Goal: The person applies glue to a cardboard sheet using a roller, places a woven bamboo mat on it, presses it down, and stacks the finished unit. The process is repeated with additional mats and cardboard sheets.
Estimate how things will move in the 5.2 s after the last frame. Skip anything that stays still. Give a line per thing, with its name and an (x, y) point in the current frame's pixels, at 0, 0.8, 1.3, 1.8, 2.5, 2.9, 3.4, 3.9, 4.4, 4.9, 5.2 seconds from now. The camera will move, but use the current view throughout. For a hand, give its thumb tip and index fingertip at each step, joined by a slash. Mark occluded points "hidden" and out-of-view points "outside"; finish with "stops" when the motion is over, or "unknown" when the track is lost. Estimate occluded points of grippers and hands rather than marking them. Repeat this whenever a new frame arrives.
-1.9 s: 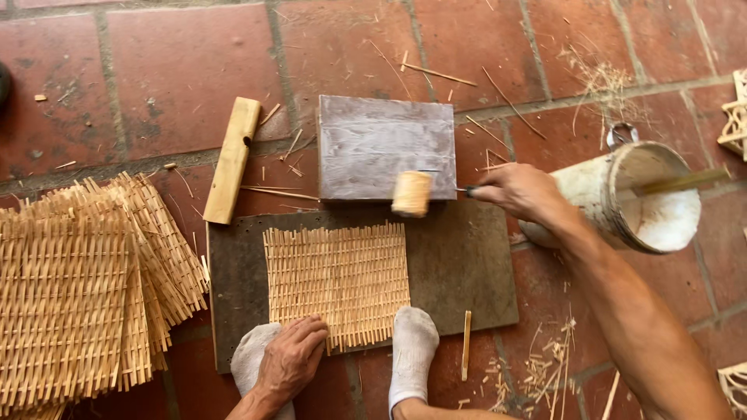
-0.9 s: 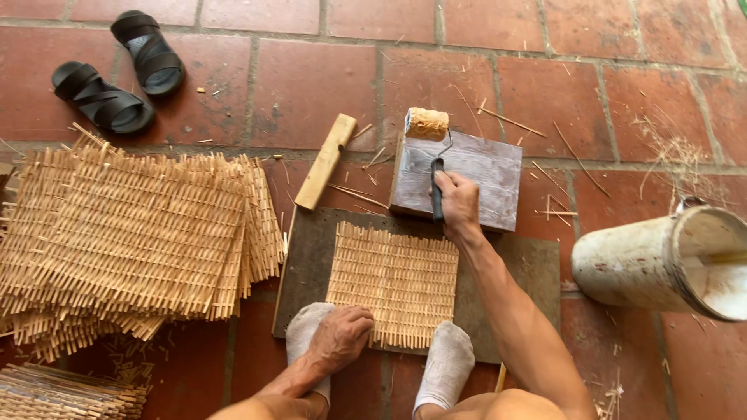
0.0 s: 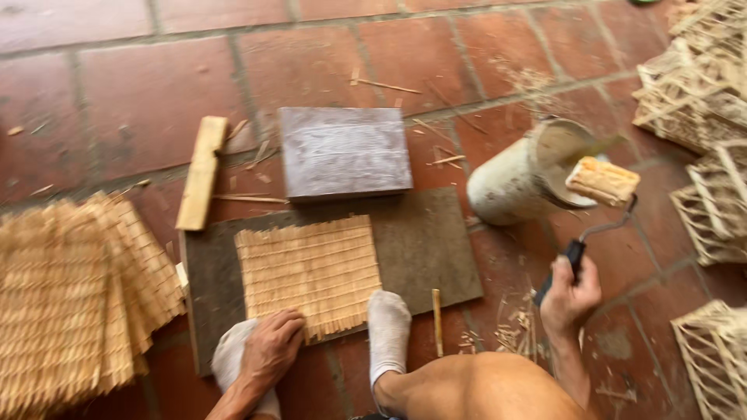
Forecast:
glue roller with black handle: (601, 224) (557, 218) stops
woven bamboo mat: (309, 275) (309, 275) (309, 275) (316, 272) (339, 149) (348, 140) (346, 147) (347, 146) (343, 149) (335, 181) (343, 193)
left hand: (302, 331)/(302, 323) (270, 219)/(271, 230) (274, 125)/(270, 161) (242, 278)/(240, 274) (248, 169)/(248, 160) (282, 157)/(277, 148) (283, 163)/(277, 153) (284, 163)/(281, 157) (279, 164)/(276, 161) (264, 192)/(266, 197) (276, 214)/(275, 214)
right hand: (559, 258)/(561, 253) (482, 209)/(480, 197) (404, 126)/(403, 140) (371, 252)/(368, 246) (413, 165)/(411, 149) (401, 147)/(397, 136) (401, 156)/(399, 151) (402, 151)/(401, 152) (398, 158)/(397, 158) (398, 191)/(396, 189) (404, 203)/(406, 198)

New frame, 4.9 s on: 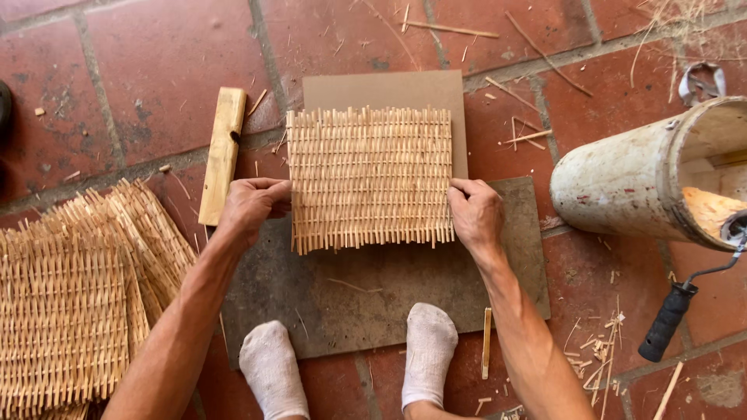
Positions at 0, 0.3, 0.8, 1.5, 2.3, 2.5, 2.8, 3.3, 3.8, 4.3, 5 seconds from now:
woven bamboo mat: (370, 178) (379, 193) (381, 220) (376, 228) (380, 235) (377, 238) (379, 235) (380, 233) (388, 230) (382, 225) (383, 216)
left hand: (287, 184)/(291, 188) (302, 211)/(303, 207) (310, 245)/(308, 230) (302, 255)/(297, 235) (297, 254)/(292, 237) (294, 255)/(293, 238) (297, 255)/(295, 237) (302, 254)/(296, 234) (304, 256)/(298, 234) (311, 246)/(306, 229) (314, 236)/(312, 224)
right hand: (454, 186)/(453, 180) (460, 202)/(464, 193) (463, 236)/(464, 222) (473, 251)/(459, 231) (479, 273)/(461, 248) (476, 284)/(457, 257) (459, 253)/(458, 242) (463, 248)/(465, 237) (478, 243)/(484, 228) (461, 243)/(466, 229) (461, 237)/(467, 223)

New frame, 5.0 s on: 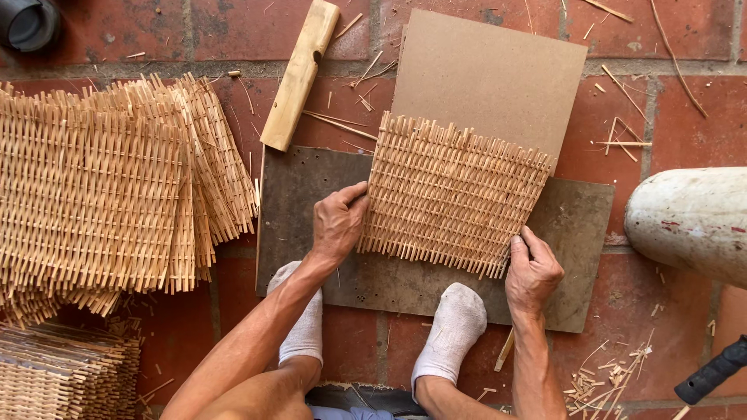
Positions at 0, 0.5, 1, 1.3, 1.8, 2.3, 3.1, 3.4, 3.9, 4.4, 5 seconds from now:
woven bamboo mat: (451, 195) (455, 193) (455, 191) (453, 190) (454, 188) (452, 181) (453, 180) (452, 183) stops
left hand: (367, 195)/(366, 182) (370, 193)/(368, 183) (367, 191)/(367, 185) (368, 189)/(366, 179) (375, 185)/(373, 177) (378, 181)/(376, 178) (379, 176)/(373, 172) (430, 241)/(442, 222) (438, 245)/(453, 220) stops
right hand: (517, 237)/(527, 224) (518, 237)/(527, 225) (520, 237)/(528, 225) (520, 235)/(529, 224) (523, 234)/(537, 222) (408, 171)/(412, 166) (418, 150)/(428, 157) (414, 152)/(423, 154) (416, 127)/(422, 130) (423, 138)/(425, 136) (418, 127)/(435, 142)

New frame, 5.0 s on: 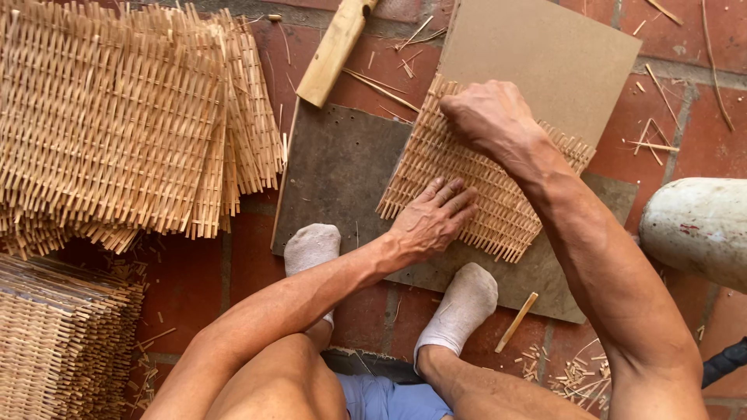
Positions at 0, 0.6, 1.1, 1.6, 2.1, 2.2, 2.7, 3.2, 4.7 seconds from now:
woven bamboo mat: (484, 169) (478, 168) (482, 172) (476, 175) (482, 175) (479, 180) (480, 176) (482, 176) outside
thin bamboo sliver: hidden (470, 108) (476, 75) (467, 83) (467, 83) (467, 83) (467, 83) (467, 83) hidden
left hand: (457, 225)/(476, 202) (453, 226)/(477, 202) (452, 227)/(475, 205) (442, 207)/(464, 205) (406, 152)/(403, 136) (404, 152)/(402, 136) (404, 148)/(406, 136) (410, 154)/(404, 145) outside
right hand: (458, 104)/(472, 122) (479, 99)/(472, 78) (473, 70)/(503, 42) (532, 223)/(543, 221) (524, 220)/(534, 219) (524, 220)/(535, 220) (526, 217)/(533, 217) (525, 220)/(539, 219) outside

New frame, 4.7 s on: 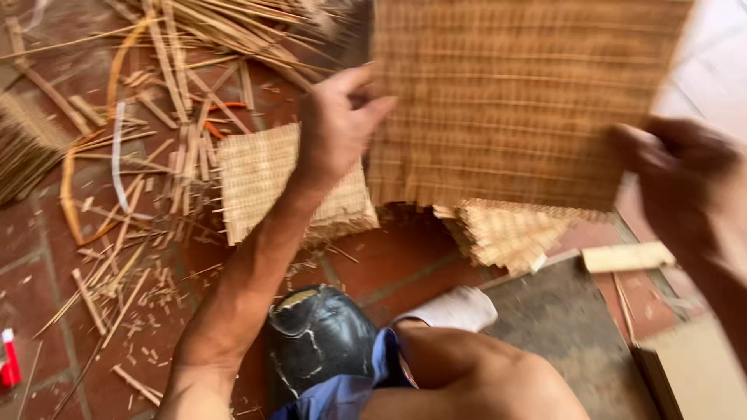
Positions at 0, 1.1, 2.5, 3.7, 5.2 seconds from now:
woven bamboo mat: (514, 99) (299, 181) (303, 176) (302, 174) (305, 184)
left hand: (385, 106)/(376, 78) (245, 192)/(233, 185) (250, 186)/(239, 171) (307, 165)/(277, 143) (317, 130)/(302, 120)
right hand: (603, 138)/(608, 134) (352, 168)/(362, 171) (352, 163)/(365, 169) (357, 165)/(352, 150) (518, 142)/(517, 136)

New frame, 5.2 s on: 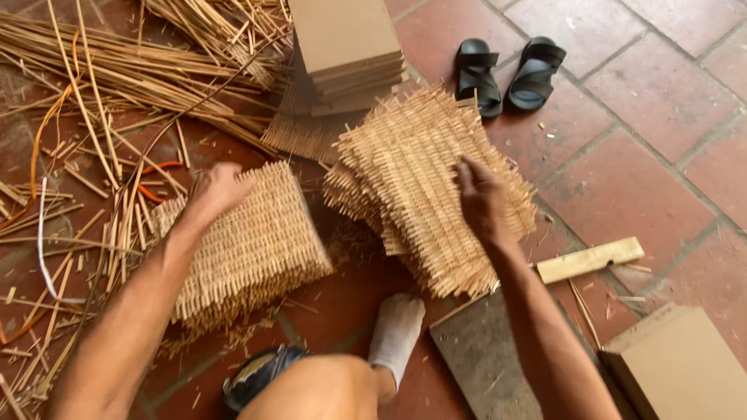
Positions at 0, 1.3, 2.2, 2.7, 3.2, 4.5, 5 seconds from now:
bundle of cardboard sheets: (344, 35) (336, 47) (664, 145) (638, 164) outside outside outside
left hand: (255, 178)/(240, 170) (291, 72)/(293, 89) (615, 104)/(581, 104) (667, 73)/(623, 72) (736, 168)/(694, 170) (706, 335)/(636, 342) (623, 378)/(590, 365)
right hand: (451, 166)/(451, 160) (370, 59)/(372, 81) (680, 149)/(744, 135) (643, 193)/(685, 165) outside outside outside

